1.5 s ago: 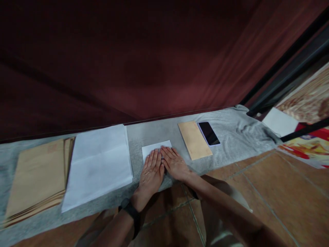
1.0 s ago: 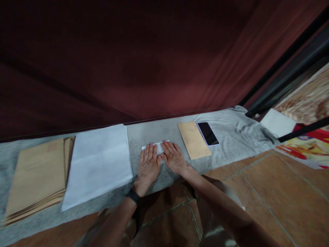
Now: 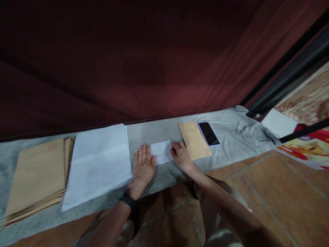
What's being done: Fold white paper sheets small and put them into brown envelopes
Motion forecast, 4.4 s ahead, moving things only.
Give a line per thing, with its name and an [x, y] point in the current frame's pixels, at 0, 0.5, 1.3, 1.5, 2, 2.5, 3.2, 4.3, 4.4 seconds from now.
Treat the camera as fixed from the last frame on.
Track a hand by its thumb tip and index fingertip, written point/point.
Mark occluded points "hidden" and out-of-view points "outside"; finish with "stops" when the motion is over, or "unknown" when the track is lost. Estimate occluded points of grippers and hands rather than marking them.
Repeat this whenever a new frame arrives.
folded white paper sheet: [158, 153] [159, 152] [164, 145] [161, 147] [159, 145] [155, 143] [159, 146] [165, 163] [165, 163]
left hand: [153, 158]/[149, 147] [154, 157]/[149, 147] [149, 150]/[145, 143] [154, 151]/[153, 148] [158, 155]/[155, 151] [155, 153]/[152, 149] [154, 151]/[152, 148] [155, 152]/[153, 151] [156, 154]/[155, 155]
right hand: [173, 150]/[171, 145] [171, 150]/[170, 152] [175, 143]/[177, 146] [174, 143]/[176, 147] [169, 149]/[170, 149] [175, 145]/[172, 141] [171, 144]/[172, 147] [168, 152]/[167, 154] [168, 152]/[166, 153]

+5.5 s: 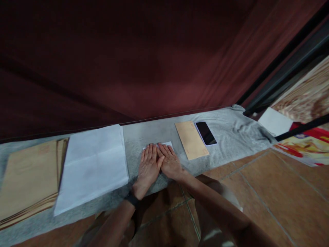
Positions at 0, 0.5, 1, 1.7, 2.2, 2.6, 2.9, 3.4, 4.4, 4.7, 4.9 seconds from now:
folded white paper sheet: [158, 154] [157, 155] [155, 156] [154, 152] [161, 146] [158, 152] stops
left hand: [162, 157]/[157, 146] [153, 159]/[145, 148] [146, 154]/[141, 145] [145, 151]/[143, 144] [149, 151]/[147, 156] [148, 155]/[143, 164] [146, 156]/[143, 165] [153, 154]/[151, 147] [153, 159]/[144, 148] stops
right hand: [159, 160]/[155, 148] [165, 155]/[167, 144] [166, 155]/[168, 144] [162, 158]/[161, 145] [173, 141]/[172, 140] [170, 144]/[169, 135] [159, 155]/[156, 145] [156, 160]/[155, 149] [167, 154]/[170, 143] [167, 153]/[169, 142] [168, 149]/[169, 142]

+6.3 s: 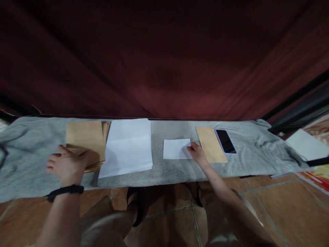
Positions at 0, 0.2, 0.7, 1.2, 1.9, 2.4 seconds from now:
brown envelope: [85, 141] [102, 138] [152, 129] [166, 132] [179, 132] [179, 149]
right hand: [188, 148]/[189, 150] [189, 147]/[188, 144] [179, 147]/[175, 143] [181, 147]/[179, 145] [191, 143]/[188, 139] [191, 152]/[187, 149]

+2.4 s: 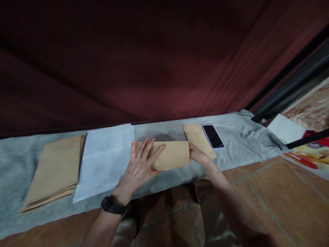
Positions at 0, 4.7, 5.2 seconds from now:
brown envelope: [163, 155] [171, 170] [167, 166]
left hand: [161, 170]/[163, 146] [168, 183]/[176, 161] [166, 176]/[177, 158]

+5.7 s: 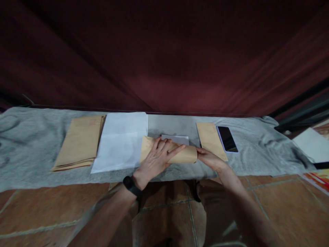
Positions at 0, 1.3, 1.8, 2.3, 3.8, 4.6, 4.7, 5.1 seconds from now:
folded white paper sheet: [175, 141] [175, 141] [173, 146] [192, 132] [188, 140] stops
brown envelope: [169, 152] [150, 140] [140, 143] [141, 141] [151, 141] [159, 142] stops
left hand: [169, 161]/[184, 145] [155, 147]/[157, 127] [145, 151]/[146, 129] [146, 152]/[147, 129] [156, 151]/[159, 129] [163, 152]/[167, 131] stops
right hand: [191, 150]/[187, 149] [183, 148]/[188, 145] [182, 148]/[186, 147] [200, 135]/[203, 137] [187, 143]/[186, 146] [180, 144]/[180, 150] [181, 145]/[178, 146] [181, 144]/[179, 144]

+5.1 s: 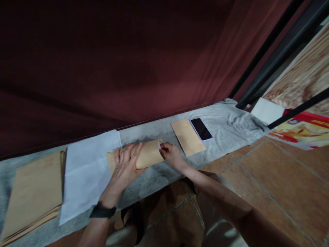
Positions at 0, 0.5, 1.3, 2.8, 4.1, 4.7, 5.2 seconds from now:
brown envelope: [136, 156] [136, 156] [141, 142] [150, 150] stops
left hand: [144, 165]/[140, 144] [145, 165]/[141, 144] [151, 154]/[149, 151] [145, 146]/[143, 136] [165, 170]/[165, 156] [157, 165]/[161, 158] [150, 150]/[148, 141]
right hand: [160, 151]/[158, 151] [161, 149]/[163, 143] [163, 147]/[166, 147] [164, 154]/[164, 155] [168, 149]/[166, 151] [161, 157]/[154, 150] [161, 156]/[157, 148]

